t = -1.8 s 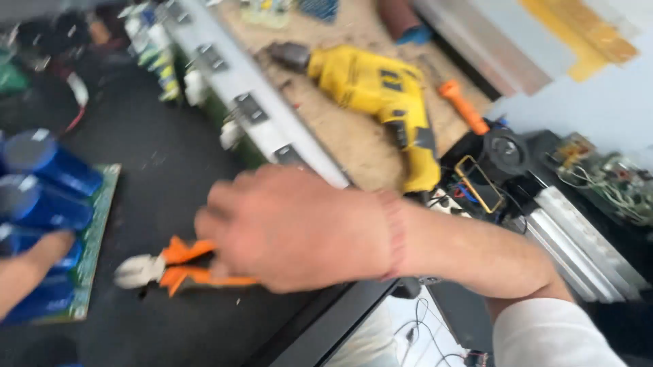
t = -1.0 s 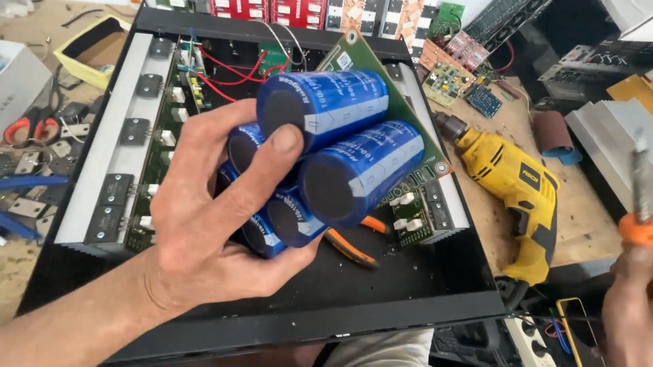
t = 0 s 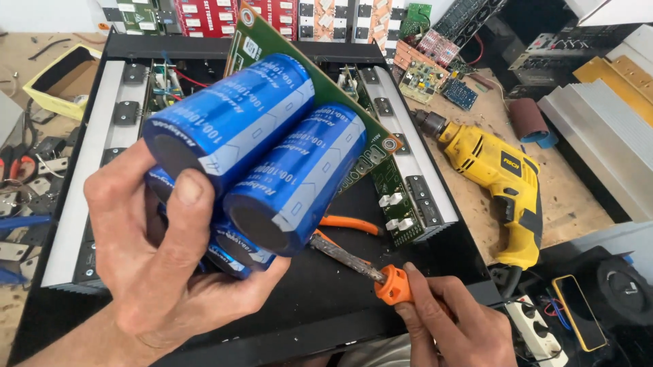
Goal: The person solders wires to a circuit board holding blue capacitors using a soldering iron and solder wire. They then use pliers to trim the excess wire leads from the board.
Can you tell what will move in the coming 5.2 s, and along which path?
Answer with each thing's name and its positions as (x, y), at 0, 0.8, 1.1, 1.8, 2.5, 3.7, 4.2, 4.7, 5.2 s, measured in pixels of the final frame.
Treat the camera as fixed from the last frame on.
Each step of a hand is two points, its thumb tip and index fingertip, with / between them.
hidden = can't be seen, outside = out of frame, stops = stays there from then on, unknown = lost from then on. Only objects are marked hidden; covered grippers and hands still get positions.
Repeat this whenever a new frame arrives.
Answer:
circuit board with blue capacitors: (276, 143) (277, 151) (280, 153) outside outside outside outside outside outside
orange-handled soldering iron: (393, 284) (385, 277) (387, 278) outside outside (152, 364) outside outside outside
left hand: (270, 210)/(198, 182) (285, 215)/(205, 194) (284, 213)/(209, 198) unknown
right hand: (402, 298)/(408, 264) (397, 295)/(395, 262) (400, 295)/(398, 264) outside outside/(181, 351) (174, 351)/outside outside (179, 359)/outside (175, 357)/outside

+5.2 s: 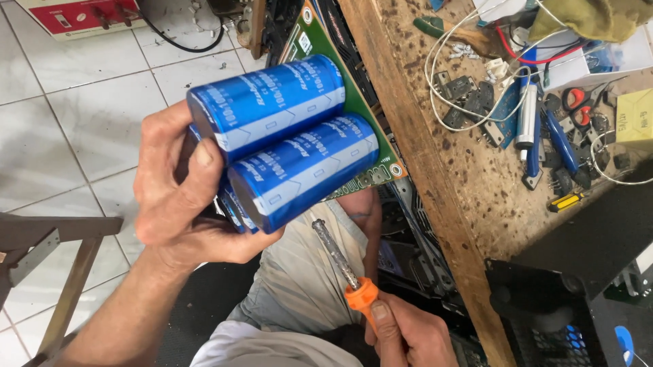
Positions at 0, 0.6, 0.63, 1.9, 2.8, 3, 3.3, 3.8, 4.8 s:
circuit board with blue capacitors: (294, 131) (277, 113) (278, 114) (218, 96) (270, 117) (288, 128) (311, 142) (313, 139) (301, 126)
orange-handled soldering iron: (361, 295) (372, 300) (369, 301) (379, 300) (369, 289) (370, 289) (367, 291) (365, 291) (368, 298)
left hand: (275, 199)/(216, 146) (278, 189)/(179, 108) (279, 188)/(181, 109) (251, 161)/(104, 79) (275, 190)/(162, 114) (281, 198)/(199, 132) (271, 196)/(233, 158) (279, 192)/(239, 155) (290, 196)/(228, 136)
right hand: (378, 297)/(374, 342) (388, 304)/(373, 337) (388, 306)/(370, 331) (382, 310)/(379, 293) (377, 302)/(383, 272) (376, 301)/(383, 271) (376, 305)/(375, 274) (376, 303)/(370, 276) (377, 311)/(375, 280)

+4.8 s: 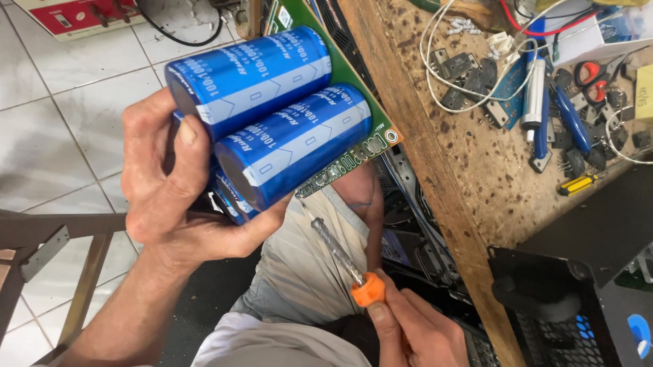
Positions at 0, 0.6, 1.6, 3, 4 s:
circuit board with blue capacitors: (286, 112) (291, 117) (201, 87) hidden (520, 196)
orange-handled soldering iron: (368, 290) (349, 293) (383, 265) outside outside
left hand: (279, 187)/(204, 125) (274, 182)/(207, 129) (217, 108)/(94, 12) unknown
right hand: (377, 303)/(375, 271) (359, 305)/(351, 275) (387, 279)/(388, 254) outside outside

